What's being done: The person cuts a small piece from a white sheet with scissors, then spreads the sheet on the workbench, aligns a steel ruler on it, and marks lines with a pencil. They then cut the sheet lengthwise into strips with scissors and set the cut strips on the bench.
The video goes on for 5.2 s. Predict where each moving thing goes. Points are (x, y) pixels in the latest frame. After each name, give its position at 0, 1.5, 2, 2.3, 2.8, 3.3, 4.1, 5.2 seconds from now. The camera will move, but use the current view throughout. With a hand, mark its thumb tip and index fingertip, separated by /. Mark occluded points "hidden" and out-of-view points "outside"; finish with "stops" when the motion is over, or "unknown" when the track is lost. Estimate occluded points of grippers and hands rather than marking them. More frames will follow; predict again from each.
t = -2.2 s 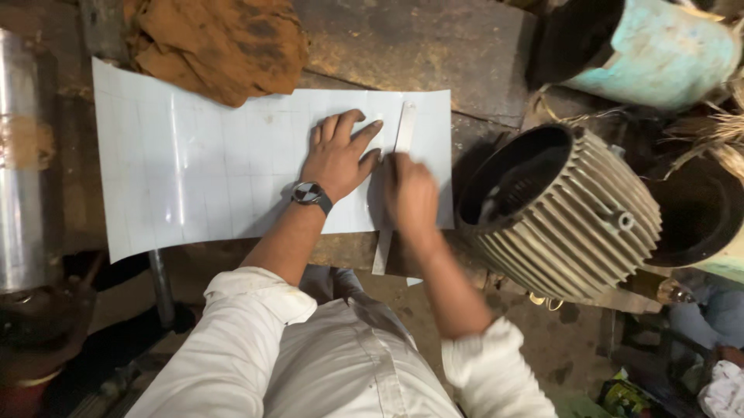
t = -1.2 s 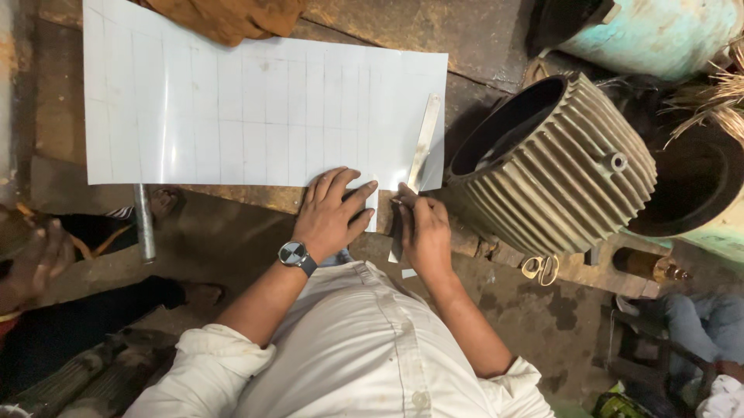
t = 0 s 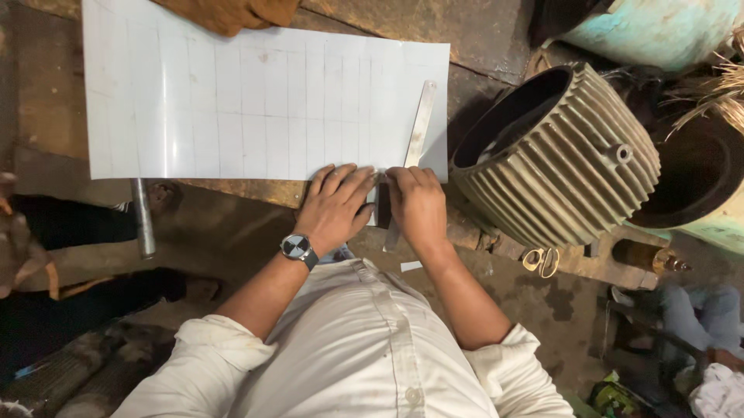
steel ruler: (410, 165) (371, 131) stops
short pencil: (385, 176) (390, 203) (389, 202) (389, 202) (388, 203) (386, 205) (388, 204) (384, 155)
left hand: (371, 208)/(371, 179) (368, 161)/(366, 87) stops
right hand: (395, 183)/(393, 174) (373, 211)/(396, 199) (376, 208)/(397, 197) (380, 206)/(396, 197) (380, 205)/(398, 197) (373, 209)/(397, 201) (374, 208)/(398, 200) (389, 171)/(387, 152)

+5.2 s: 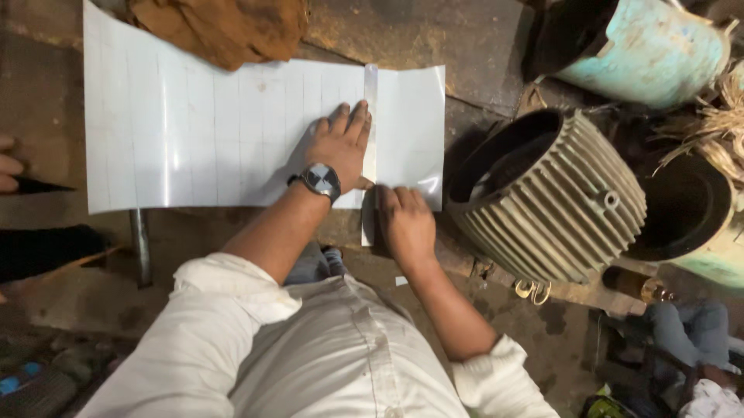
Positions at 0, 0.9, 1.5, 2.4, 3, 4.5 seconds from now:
large white lined sheet: (264, 135) (264, 135) (230, 139) (240, 131) stops
steel ruler: (369, 154) (369, 156) (426, 145) stops
short pencil: (379, 187) hidden hidden (376, 179) (374, 177) (385, 202)
small white strip: hidden (327, 167) (327, 167) (344, 127) (343, 126) (348, 213)
left hand: (368, 187)/(366, 115) (321, 160)/(311, 123) (265, 173)/(262, 141) (342, 138)/(344, 107) (339, 136)/(341, 107) (345, 223)/(348, 191)
right hand: (384, 202)/(382, 184) (369, 201)/(368, 190) (386, 189)/(385, 171) (382, 189)/(378, 174) (382, 191)/(376, 175) (379, 202)/(384, 198)

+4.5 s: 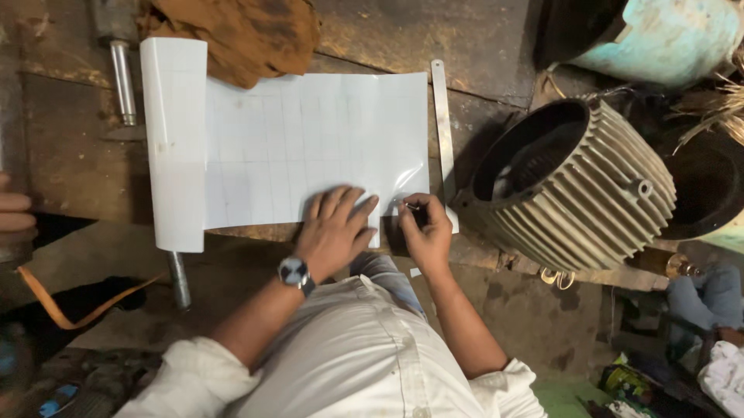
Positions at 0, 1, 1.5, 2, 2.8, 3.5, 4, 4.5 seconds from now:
large white lined sheet: (265, 151) (265, 151) (265, 151) (265, 151) (276, 150) (276, 161) (286, 159) (286, 159)
steel ruler: (445, 144) (445, 144) (445, 144) (445, 144) (417, 149) (393, 154) (364, 151) (367, 147)
short pencil: (409, 206) (396, 212) (380, 213) (410, 238) (468, 286) (388, 250) (392, 236) (394, 235)
small white strip: (374, 221) (371, 234) (370, 234) (340, 194) hidden hidden hidden hidden
left hand: (373, 231)/(373, 199) (368, 245)/(370, 213) (366, 247)/(369, 213) (336, 205)/(331, 172) (345, 165)/(351, 135) (373, 165)/(382, 122) (376, 167)/(373, 115) (369, 197)/(365, 115)
right hand: (404, 207)/(408, 202) (397, 215)/(399, 208) (385, 222)/(384, 213) (411, 225)/(413, 215) (478, 252)/(480, 272) (390, 244)/(391, 230) (381, 238)/(399, 220) (385, 238)/(400, 221)

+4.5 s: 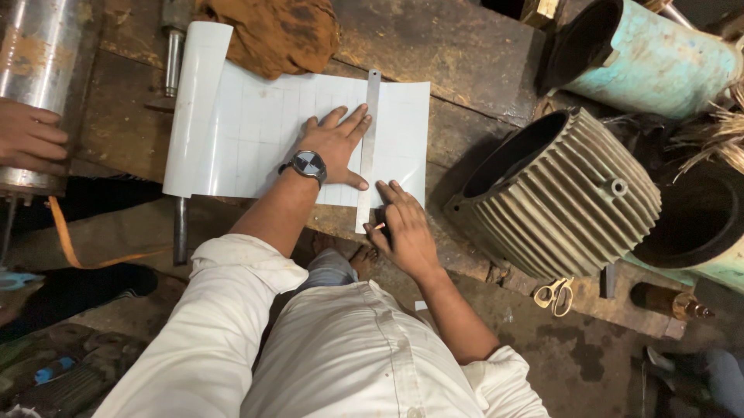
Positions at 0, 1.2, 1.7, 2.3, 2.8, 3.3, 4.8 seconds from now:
short pencil: (379, 226) (379, 223) (378, 223) hidden hidden (392, 233) (372, 193)
right hand: (370, 229)/(385, 213) (363, 228)/(390, 216) (362, 227)/(389, 217) (394, 211)/(393, 194) (401, 203)/(402, 194) (399, 237)/(397, 226) (372, 199)/(374, 189)

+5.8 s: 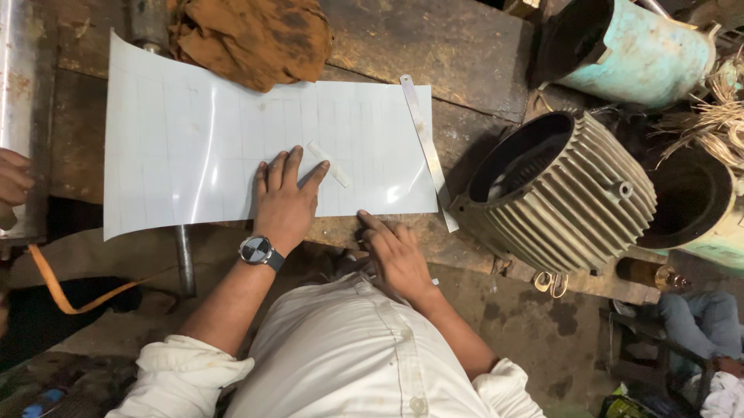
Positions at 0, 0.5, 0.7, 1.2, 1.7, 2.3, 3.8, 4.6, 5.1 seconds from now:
short pencil: (391, 208) (395, 210) (388, 216) (389, 215) (388, 216) (387, 216) (394, 107) (406, 215) (398, 220)
small white strip: (330, 165) (350, 173) (377, 159) (390, 127) (387, 130) (387, 132) (384, 131) (385, 233) (385, 234)
left hand: (311, 194)/(323, 164) (345, 191)/(345, 168) (377, 171)/(377, 150) (388, 147)/(386, 115) (387, 140)/(389, 116) (386, 142)/(387, 117) (381, 144)/(381, 121) (384, 241)/(386, 215) (382, 241)/(384, 216)
right hand: (373, 251)/(368, 236) (400, 216)/(399, 197) (396, 219)/(393, 211) (395, 220)/(394, 212) (392, 222)/(392, 212) (392, 222)/(391, 212) (395, 110)/(395, 107) (413, 222)/(413, 212) (405, 229)/(404, 219)

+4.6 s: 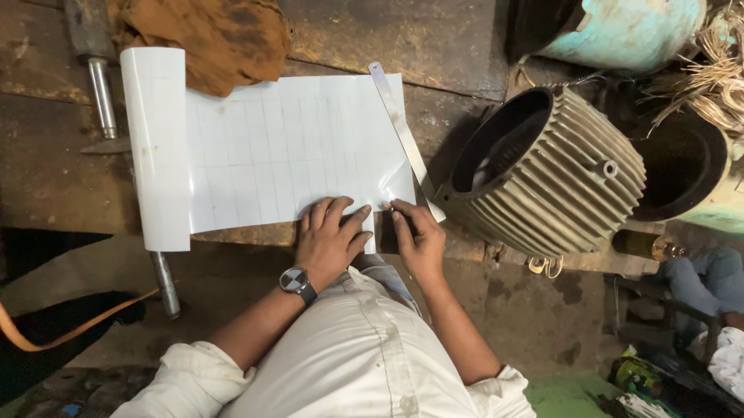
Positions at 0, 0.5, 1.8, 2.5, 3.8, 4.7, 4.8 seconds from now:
large white lined sheet: (258, 152) (258, 152) (245, 156) (249, 158) (274, 164) stops
steel ruler: (407, 142) (407, 142) (407, 143) (376, 172) (366, 149) stops
short pencil: (388, 208) (380, 215) hidden (354, 199) (390, 220) stops
small white strip: (369, 229) (369, 229) (292, 163) hidden hidden hidden hidden
left hand: (368, 237)/(368, 210) (366, 237)/(366, 211) (325, 195)/(348, 174) (335, 181)/(349, 154) (375, 168)/(355, 101) (368, 186)/(351, 107) (366, 186)/(350, 107)
right hand: (397, 215)/(395, 204) (388, 223)/(386, 212) (396, 186)/(395, 174) (359, 201)/(365, 185) (388, 222)/(399, 213) (384, 225)/(397, 213) (383, 226)/(398, 213)

